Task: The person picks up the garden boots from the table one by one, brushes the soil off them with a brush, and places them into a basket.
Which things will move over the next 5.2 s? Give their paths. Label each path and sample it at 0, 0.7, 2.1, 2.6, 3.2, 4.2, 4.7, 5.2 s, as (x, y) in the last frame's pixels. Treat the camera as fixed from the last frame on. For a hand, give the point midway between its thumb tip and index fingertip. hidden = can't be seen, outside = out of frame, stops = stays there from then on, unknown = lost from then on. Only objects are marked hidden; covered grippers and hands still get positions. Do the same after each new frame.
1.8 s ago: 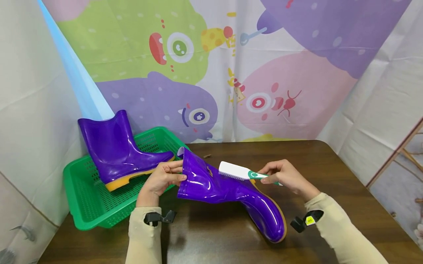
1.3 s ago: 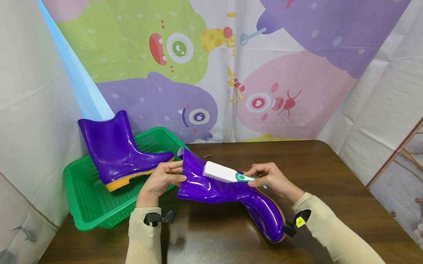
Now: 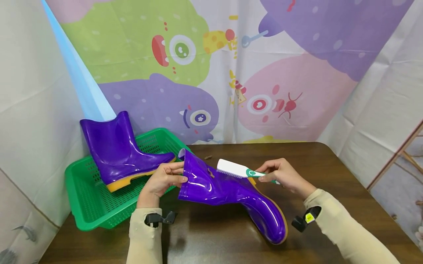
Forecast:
white and green brush: (243, 172) (237, 175) (246, 163) (232, 173) (237, 175) (240, 165) (228, 176) (229, 180)
right hand: (253, 174) (248, 177) (256, 166) (243, 174) (247, 177) (249, 171) (237, 181) (238, 187)

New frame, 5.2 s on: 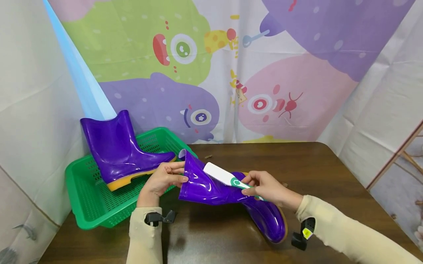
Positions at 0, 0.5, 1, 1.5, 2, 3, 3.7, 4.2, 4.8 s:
white and green brush: (229, 180) (244, 174) (249, 165) (247, 158) (239, 167) (243, 170) (250, 158) (239, 172) (241, 172)
right hand: (239, 186) (252, 178) (257, 168) (255, 162) (248, 168) (252, 168) (257, 160) (248, 171) (249, 171)

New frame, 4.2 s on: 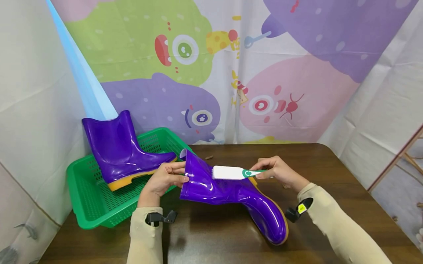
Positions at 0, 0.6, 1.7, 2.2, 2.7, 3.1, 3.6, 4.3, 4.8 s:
purple rubber boot: (231, 191) (230, 191) (230, 190) (231, 189) (234, 188) (237, 186) (244, 186) (250, 183) (237, 178)
white and green brush: (240, 173) (242, 173) (247, 168) (256, 165) (269, 165) (280, 172) (290, 181) stops
left hand: (189, 169) (190, 170) (190, 169) (190, 169) (194, 167) (197, 165) (205, 158) (221, 148) (231, 139)
right hand: (249, 171) (250, 172) (254, 168) (263, 167) (274, 170) (284, 177) (293, 186) (297, 188) (297, 188)

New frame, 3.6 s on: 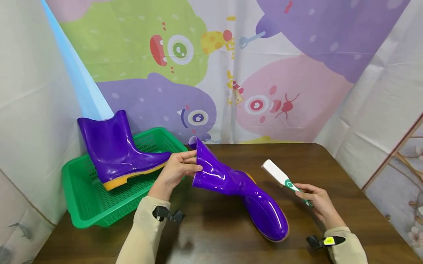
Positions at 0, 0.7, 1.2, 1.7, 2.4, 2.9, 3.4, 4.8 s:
purple rubber boot: (239, 185) (244, 183) (232, 177) (236, 174) (240, 171) (259, 176) (270, 192) (228, 195)
white and green brush: (285, 180) (288, 180) (288, 181) (290, 179) (295, 179) (300, 179) (301, 184) (285, 180)
left hand: (200, 158) (216, 148) (226, 138) (228, 132) (239, 130) (256, 132) (263, 148) (211, 162)
right hand: (288, 185) (291, 187) (291, 188) (293, 186) (297, 186) (300, 185) (299, 187) (288, 187)

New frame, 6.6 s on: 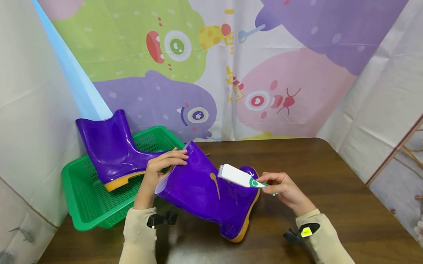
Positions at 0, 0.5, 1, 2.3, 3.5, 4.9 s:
white and green brush: (247, 180) (239, 192) (235, 200) (246, 178) (222, 189) (237, 183)
right hand: (255, 183) (248, 190) (244, 197) (254, 180) (234, 189) (245, 183)

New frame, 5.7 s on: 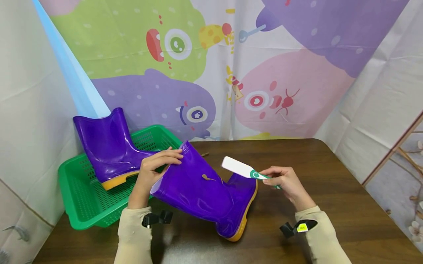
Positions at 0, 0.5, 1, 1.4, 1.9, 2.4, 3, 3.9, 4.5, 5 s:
white and green brush: (249, 172) (250, 165) (231, 180) (219, 192) (229, 184) (238, 180) (246, 177) (247, 175) (228, 194) (232, 189)
right hand: (256, 175) (257, 171) (242, 183) (231, 191) (239, 185) (247, 182) (254, 179) (256, 177) (238, 191) (241, 188)

